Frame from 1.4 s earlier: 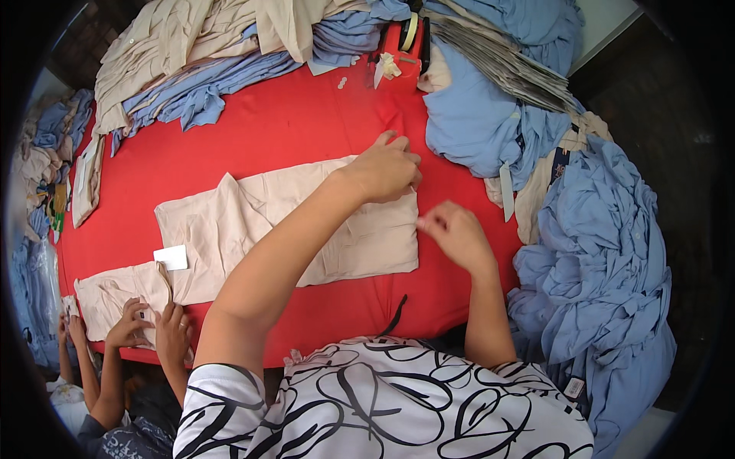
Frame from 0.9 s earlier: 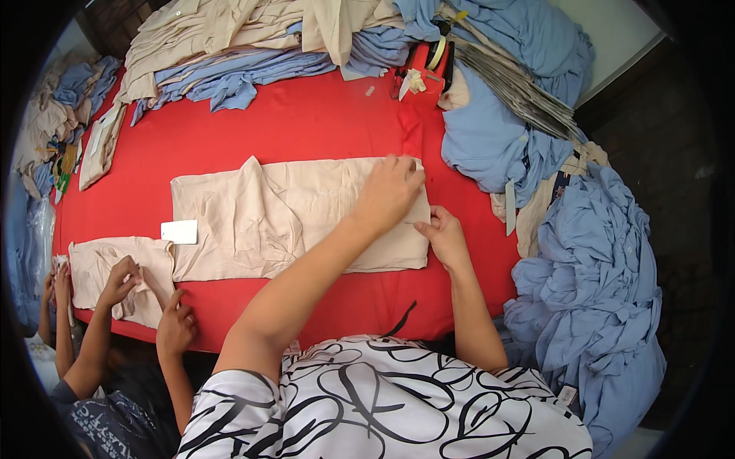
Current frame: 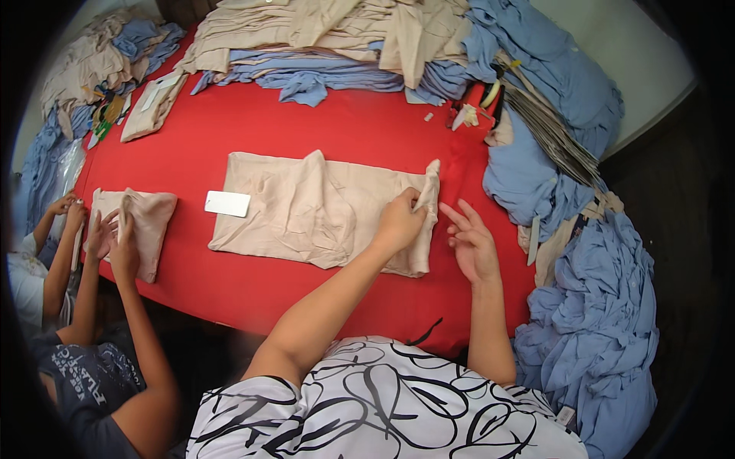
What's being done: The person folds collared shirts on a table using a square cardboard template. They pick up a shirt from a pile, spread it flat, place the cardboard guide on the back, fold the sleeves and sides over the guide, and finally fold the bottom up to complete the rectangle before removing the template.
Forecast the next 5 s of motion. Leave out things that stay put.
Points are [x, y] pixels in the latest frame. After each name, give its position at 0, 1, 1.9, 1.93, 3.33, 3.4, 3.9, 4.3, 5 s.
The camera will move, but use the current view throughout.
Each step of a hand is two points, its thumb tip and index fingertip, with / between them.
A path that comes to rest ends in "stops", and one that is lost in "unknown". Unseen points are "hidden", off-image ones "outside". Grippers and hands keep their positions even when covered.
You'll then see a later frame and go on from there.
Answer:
beige collared shirt with hang tag: [327, 215] [279, 203] [279, 209] [280, 210] [297, 201] [296, 200] [308, 179] stops
left hand: [426, 203]/[419, 198] [234, 195]/[222, 194] [229, 209]/[225, 200] [230, 209]/[227, 200] [246, 224]/[230, 214] [249, 225]/[235, 216] [286, 229]/[270, 224] [280, 211]/[277, 219] [283, 218]/[279, 221]
right hand: [458, 228]/[460, 200] [335, 197]/[340, 179] [342, 204]/[344, 199] [344, 208]/[346, 204] [280, 220]/[296, 184] [280, 217]/[292, 179] [310, 147]/[328, 124] [373, 203]/[383, 206] [357, 199]/[362, 198]

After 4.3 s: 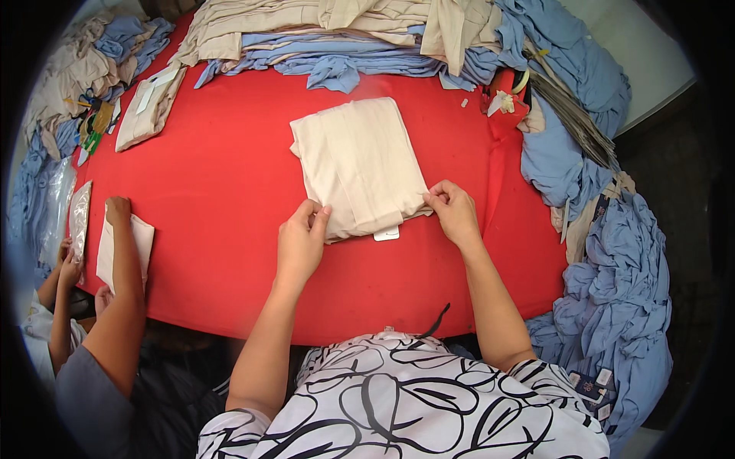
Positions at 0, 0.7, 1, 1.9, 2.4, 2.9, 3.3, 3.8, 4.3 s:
beige collared shirt with hang tag: [361, 170] [357, 168] [357, 172] [360, 167] [357, 168] [358, 171] [364, 168] [389, 196] [386, 197]
left hand: [331, 212]/[326, 220] [335, 219]/[326, 221] [341, 224]/[326, 239] [352, 234]/[353, 212] [346, 233]/[346, 209] [324, 238]/[329, 220] [313, 216]/[325, 190] [333, 137]/[331, 128] [347, 136]/[347, 126]
right hand: [425, 194]/[432, 196] [411, 191]/[414, 189] [408, 201]/[422, 196] [391, 242]/[395, 225] [400, 238]/[401, 230] [440, 227]/[423, 214] [452, 188]/[447, 183] [419, 119]/[420, 125] [409, 135]/[415, 125]

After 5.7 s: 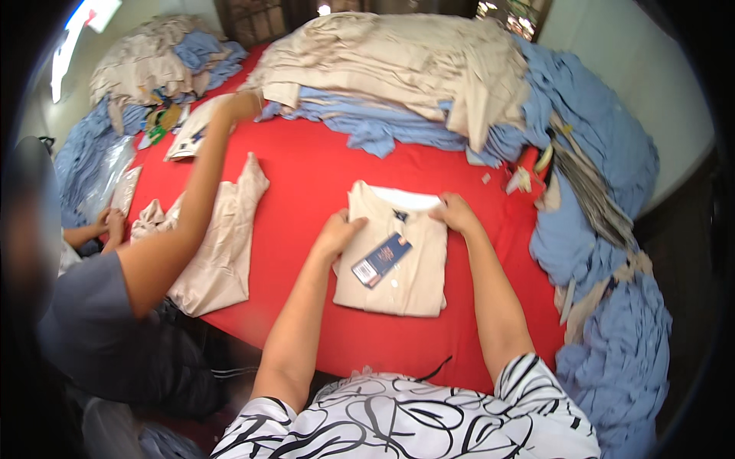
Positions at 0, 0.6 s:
beige collared shirt with hang tag: [393, 252] [377, 247]
left hand: [362, 220]/[358, 216] [340, 209]/[346, 196]
right hand: [427, 215]/[433, 202] [418, 226]/[406, 202]

